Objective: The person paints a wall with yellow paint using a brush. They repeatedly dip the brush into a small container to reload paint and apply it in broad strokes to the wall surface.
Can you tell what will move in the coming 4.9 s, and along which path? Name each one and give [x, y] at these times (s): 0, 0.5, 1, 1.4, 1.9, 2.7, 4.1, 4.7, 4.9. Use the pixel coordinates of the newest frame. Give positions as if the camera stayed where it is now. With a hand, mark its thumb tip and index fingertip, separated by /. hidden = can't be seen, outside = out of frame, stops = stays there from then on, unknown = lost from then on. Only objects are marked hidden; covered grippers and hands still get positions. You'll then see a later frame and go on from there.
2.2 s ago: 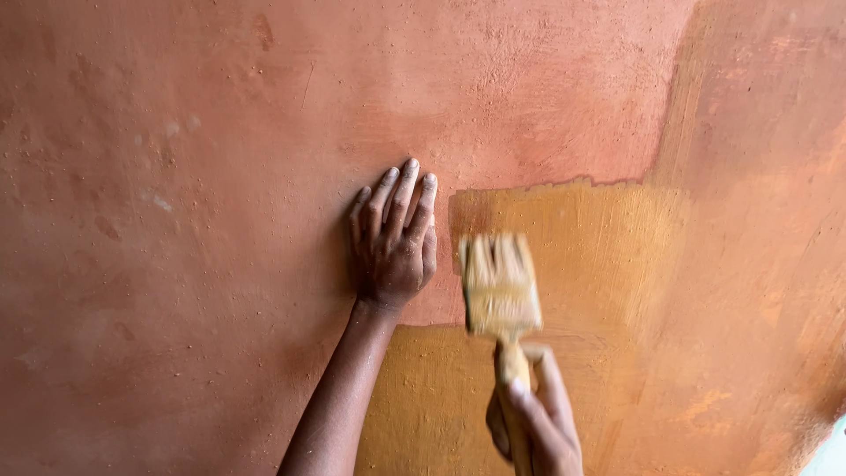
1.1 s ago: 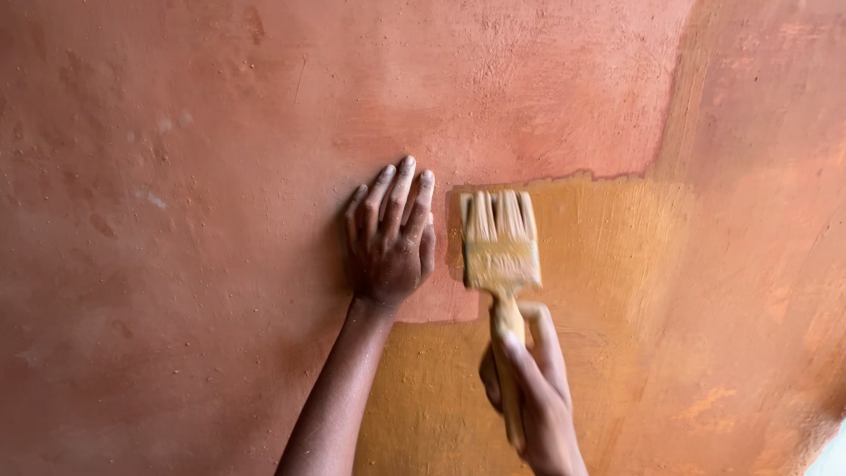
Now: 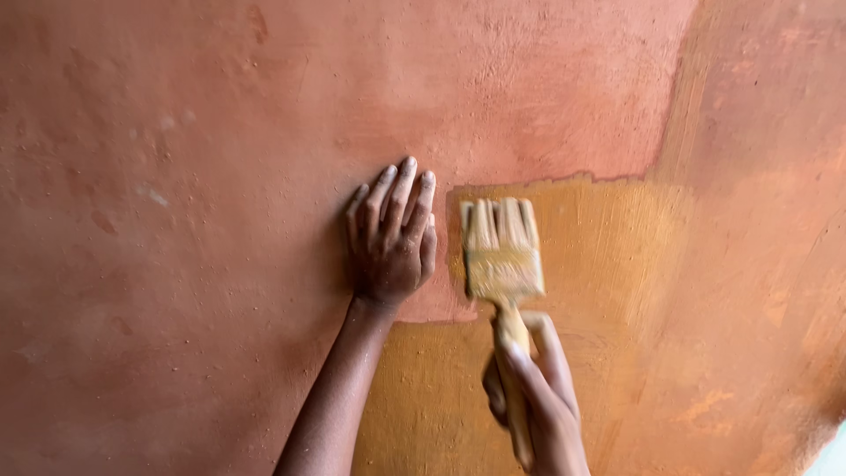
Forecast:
wooden-handled paintbrush: [505, 288] [517, 324] [501, 364] [488, 330] [504, 267] [514, 307] [548, 241] [508, 373] [537, 264]
left hand: [427, 216]/[429, 171] [431, 212]/[427, 170] [425, 218]/[424, 175] [423, 217]/[423, 173] [433, 219]/[432, 175] [436, 224]/[439, 183] [432, 232]/[432, 189] stops
right hand: [514, 350]/[504, 340] [528, 389]/[513, 372] [511, 414]/[500, 396] [494, 380]/[489, 372] [515, 326]/[504, 314] [568, 335]/[578, 337] [584, 305]/[578, 249] [550, 416]/[532, 368] [576, 326]/[571, 272]

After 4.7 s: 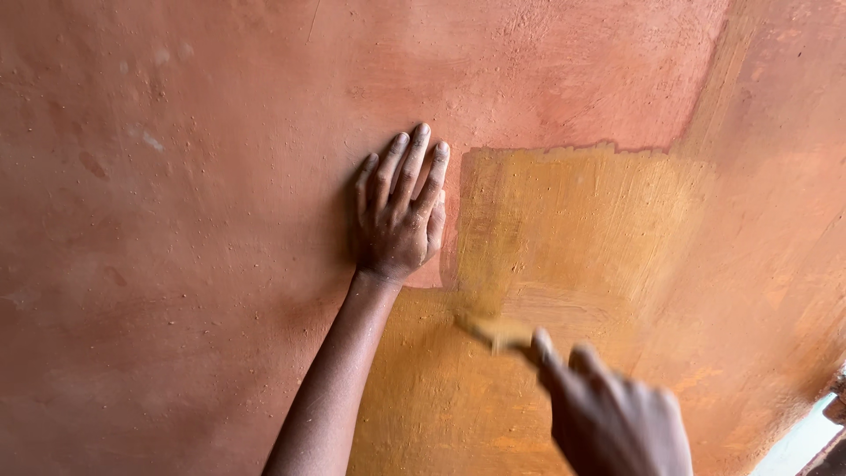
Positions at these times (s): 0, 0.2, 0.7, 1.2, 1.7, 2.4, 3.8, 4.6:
wooden-handled paintbrush: [510, 336] [551, 227] [533, 357] [553, 182] [515, 335] [525, 353] [552, 284] [519, 296]
right hand: [550, 379]/[535, 332] [587, 291]/[587, 236] [566, 399]/[563, 352] [580, 257]/[598, 206] [561, 380]/[541, 330] [558, 393]/[547, 345] [588, 349]/[576, 295] [562, 358]/[549, 315]

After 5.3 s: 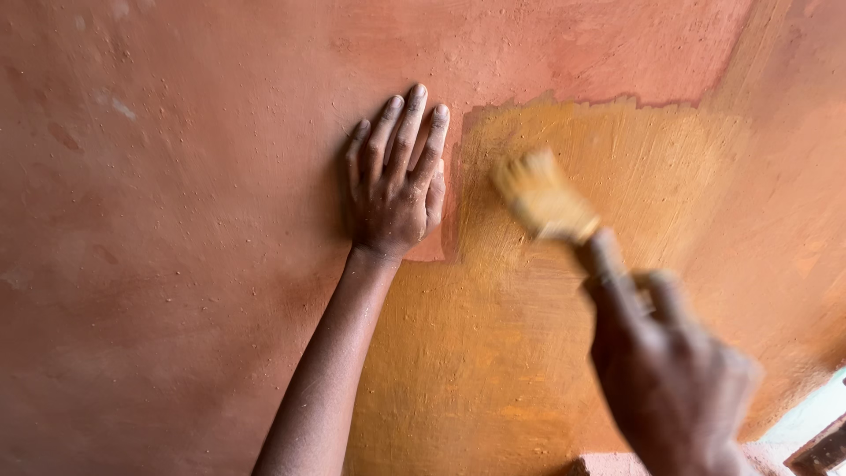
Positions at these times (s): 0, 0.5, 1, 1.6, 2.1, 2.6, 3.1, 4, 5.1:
wooden-handled paintbrush: [564, 222] [552, 264] [538, 344] [567, 252] [575, 247] [528, 353] [596, 186] [577, 177] [569, 228]
left hand: [439, 158]/[442, 108] [436, 160]/[441, 108] [441, 165]/[440, 113] [452, 171]/[442, 115] [452, 172]/[443, 118] [451, 172]/[445, 115] [453, 173]/[447, 118] [452, 176]/[444, 121] [450, 181]/[444, 127]
right hand: [598, 300]/[601, 258] [590, 320]/[579, 270] [577, 376]/[558, 336] [599, 315]/[601, 270] [606, 313]/[612, 266] [567, 396]/[555, 346] [622, 272]/[643, 213] [600, 257]/[626, 204] [598, 294]/[602, 244]

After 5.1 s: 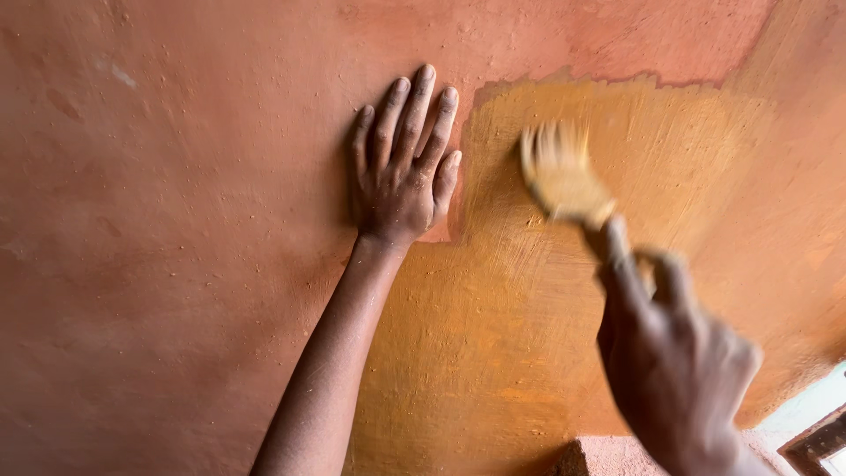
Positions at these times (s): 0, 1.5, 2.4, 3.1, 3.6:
wooden-handled paintbrush: [579, 202] [627, 145] [544, 200] [560, 139] [515, 299]
left hand: [457, 150]/[452, 91] [455, 142]/[448, 81] [456, 144]/[452, 84] [455, 141]/[450, 82] [445, 137]/[449, 80]
right hand: [606, 272]/[613, 220] [665, 248]/[683, 199] [580, 269]/[585, 234] [592, 220]/[610, 187] [582, 328]/[561, 288]

